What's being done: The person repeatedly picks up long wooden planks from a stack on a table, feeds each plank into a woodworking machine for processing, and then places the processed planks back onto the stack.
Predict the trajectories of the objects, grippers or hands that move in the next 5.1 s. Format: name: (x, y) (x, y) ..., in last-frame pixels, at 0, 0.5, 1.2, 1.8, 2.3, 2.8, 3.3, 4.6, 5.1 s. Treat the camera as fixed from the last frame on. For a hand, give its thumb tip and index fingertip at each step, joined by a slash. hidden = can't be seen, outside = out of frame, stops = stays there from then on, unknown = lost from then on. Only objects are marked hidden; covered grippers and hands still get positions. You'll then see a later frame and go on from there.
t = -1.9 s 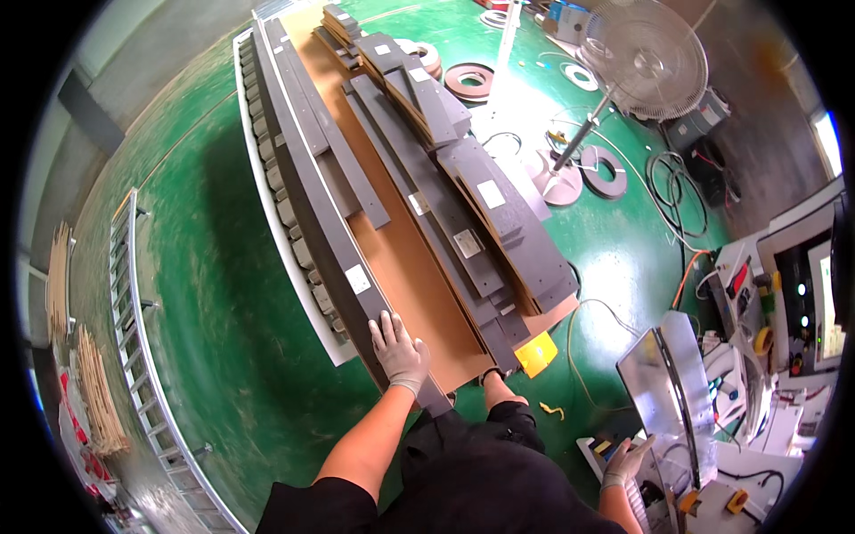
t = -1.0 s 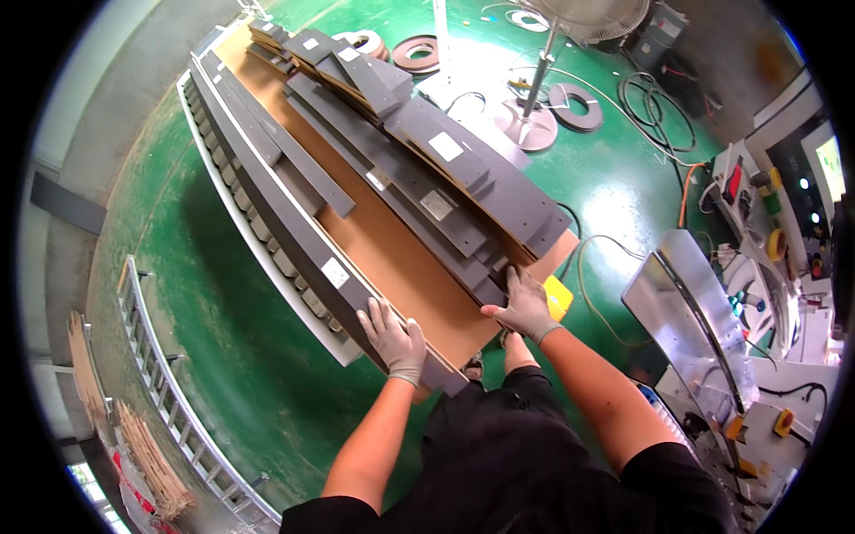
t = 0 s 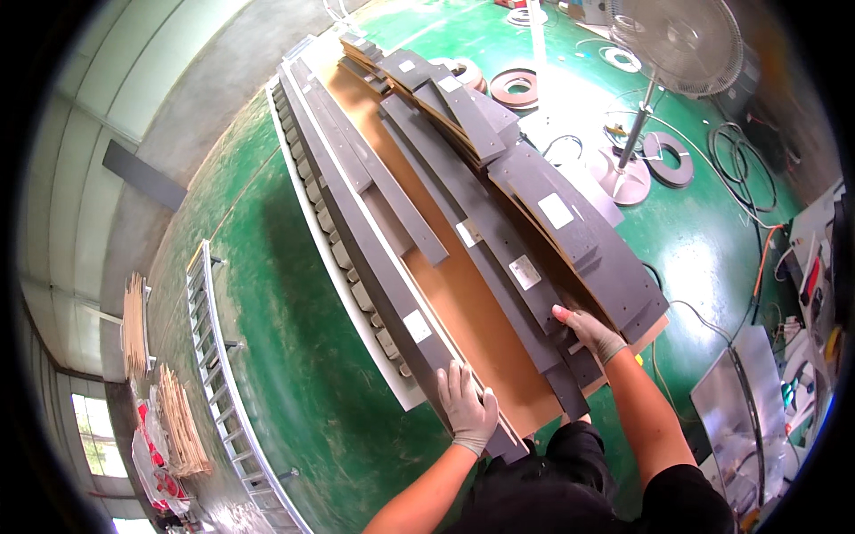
long gray plank: (351, 220) (351, 220) (351, 220) (354, 250) (368, 290) (447, 459) outside outside outside
bundle of shorter gray planks: (474, 214) (449, 223) (438, 207) (446, 219) stops
left hand: (487, 392)/(467, 367) (482, 398)/(460, 375) (477, 389)/(458, 364) (501, 390)/(460, 378) (453, 403)/(464, 393) (481, 419)/(501, 416) (498, 513)/(510, 515) outside outside/(634, 531)
right hand: (553, 308)/(549, 324) (499, 304)/(501, 281) (491, 308)/(499, 280) (505, 443)/(499, 412) (526, 472)/(531, 446) outside outside outside outside

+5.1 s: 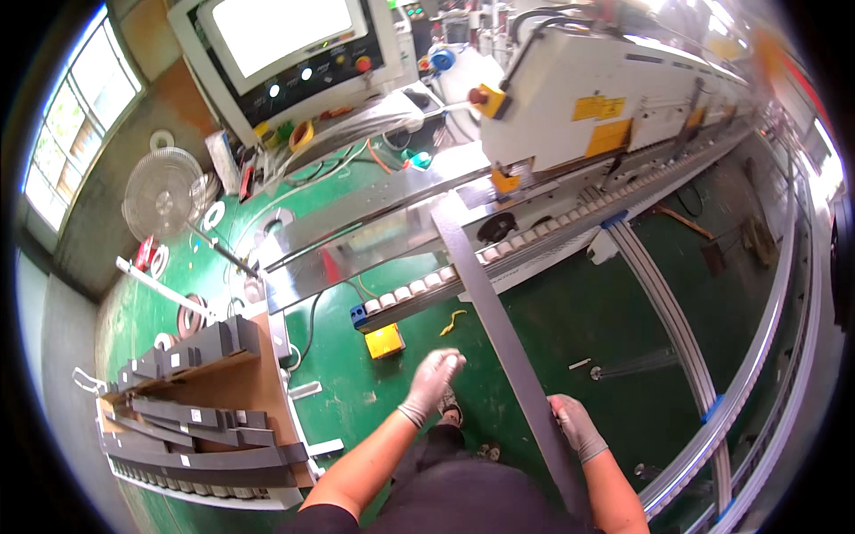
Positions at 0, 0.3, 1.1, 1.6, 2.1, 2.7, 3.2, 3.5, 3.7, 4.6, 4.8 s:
long gray plank: (541, 421) (520, 380) (516, 313) (520, 300) (556, 293) (613, 260) (643, 201) (788, 232) stops
long gray plank: (194, 461) (194, 461) (194, 461) (194, 461) (194, 461) (194, 461) (194, 461) (194, 461) (194, 461) (193, 459) (211, 464)
left hand: (453, 357)/(457, 352) (433, 275)/(431, 270) (464, 250)/(466, 262) (478, 253)/(480, 257) (501, 247)/(506, 256) (549, 200)/(563, 218) (583, 219)/(579, 218) (507, 271)/(495, 262) (351, 353)/(333, 351) (349, 446)/(369, 448) (423, 443)/(414, 432)
right hand: (547, 405)/(544, 405) (533, 384)/(543, 389) (550, 364)/(562, 389) (559, 356)/(568, 382) (589, 338)/(598, 357) (628, 312)/(631, 328) (634, 237)/(644, 232) (527, 257)/(525, 238) (482, 268)/(481, 260) (347, 416)/(333, 403) (366, 447)/(369, 434)

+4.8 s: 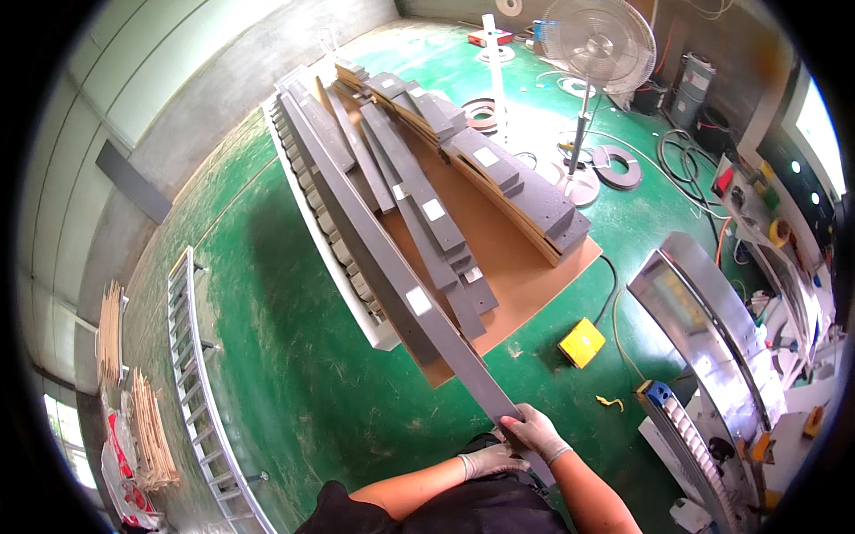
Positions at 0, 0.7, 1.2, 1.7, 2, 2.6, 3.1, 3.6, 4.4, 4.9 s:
long gray plank: (381, 247) outside hidden outside outside outside outside (709, 529) (750, 485) hidden
left hand: (522, 465)/(526, 447) (383, 331)/(408, 338) (494, 495)/(513, 503) outside outside (562, 520)/(556, 522) (570, 501)/(574, 493) (706, 416)/(698, 416) (721, 446)/(704, 452) (732, 466)/(717, 479)
right hand: (504, 420)/(513, 411) outside outside outside outside outside outside (606, 533)/outside outside outside

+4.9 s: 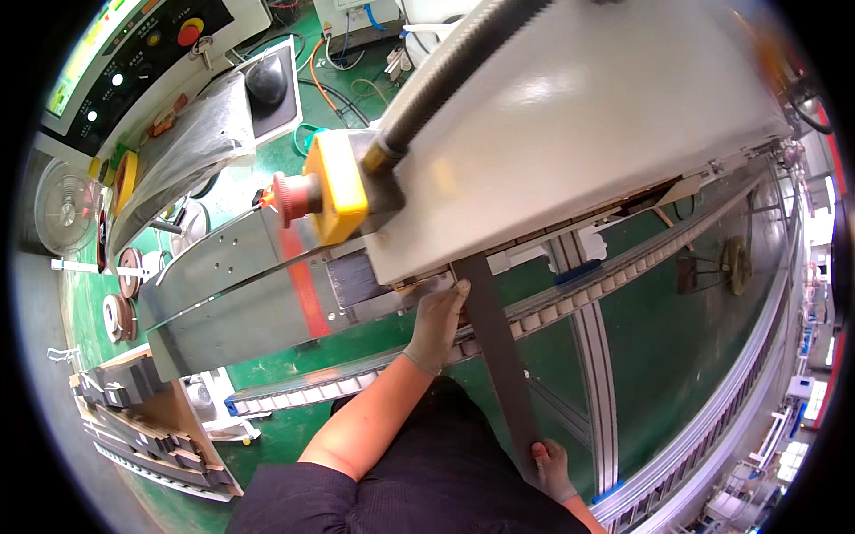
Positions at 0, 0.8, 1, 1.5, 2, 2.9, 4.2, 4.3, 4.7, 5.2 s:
long gray plank: (518, 414) (748, 475) stops
long gray plank: (144, 458) (144, 458) (144, 458) (161, 473) (160, 479) (226, 517) outside outside outside (402, 509)
left hand: (460, 280)/(470, 303) (458, 356)/(460, 329) (290, 385)/(275, 365) (213, 462)/(222, 464) (258, 474)/(269, 469) (227, 487)/(228, 481) (368, 507)/(380, 502) (376, 510)/(388, 504) (395, 510)/(406, 506) (404, 526)/(404, 516)
right hand: (533, 446)/(538, 453) (533, 371)/(555, 351) (410, 410)/(405, 397) (379, 411)/(374, 409) (288, 464)/(284, 454) (510, 464)/(527, 451) outside outside outside outside

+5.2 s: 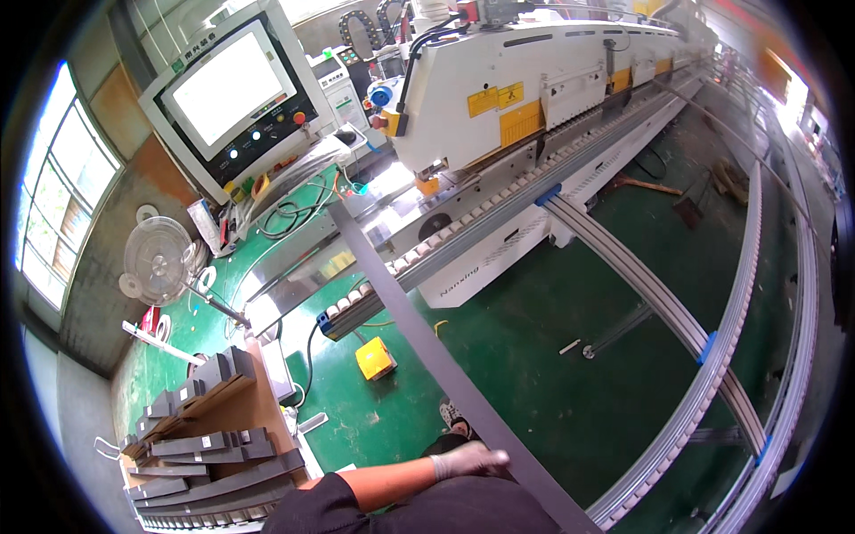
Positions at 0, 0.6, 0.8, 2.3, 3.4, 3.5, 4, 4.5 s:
long gray plank: (497, 434) (488, 369) (429, 319) (541, 293) (793, 199) stops
left hand: (505, 455)/(504, 458) (394, 270)/(390, 265) (402, 253)/(401, 267) (456, 209)/(466, 226) (397, 287)/(387, 283) (361, 317)/(349, 316) (306, 476)/(318, 479) (310, 469)/(318, 472)
right hand: outside (530, 397)/(538, 389) (497, 380)/(513, 391) (580, 318)/(592, 340) (467, 250)/(471, 237) (469, 239)/(473, 232) (441, 239)/(452, 238) (392, 271)/(401, 269)

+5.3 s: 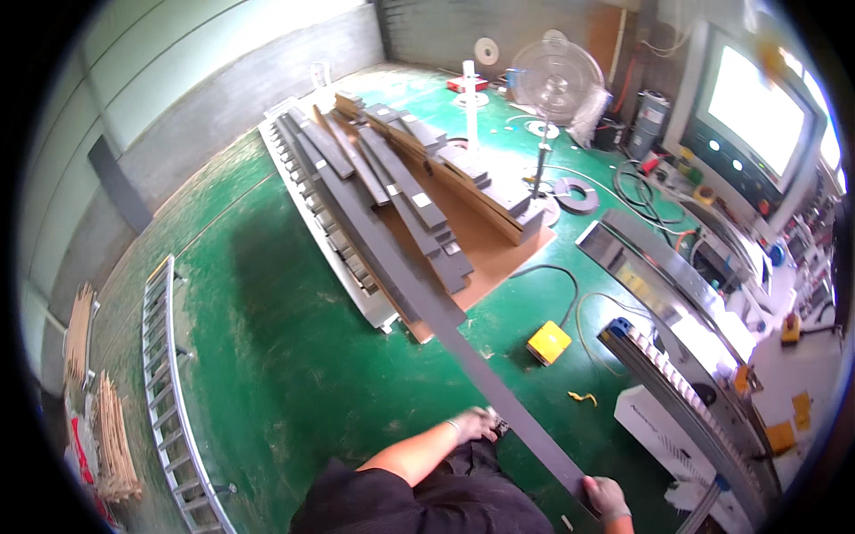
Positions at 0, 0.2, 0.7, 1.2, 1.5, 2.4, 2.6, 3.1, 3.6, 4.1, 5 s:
long gray plank: (407, 287) (434, 351) (480, 424) (569, 479) (546, 505) (524, 517) (551, 527) (608, 499) (606, 489) (619, 495) (675, 507)
left hand: (490, 414)/(494, 420) (415, 347)/(448, 353) (476, 404)/(494, 412) (579, 464)/(589, 471) (571, 498)/(572, 508) (537, 533)/outside (586, 503)/(582, 512) (674, 369)/(674, 363) (686, 372)/(672, 382) (694, 383)/(680, 394) (723, 421)/(711, 437)
right hand: (586, 478)/(591, 491) (636, 532)/outside outside outside outside outside outside (593, 516)/(577, 530) (588, 518)/outside outside outside

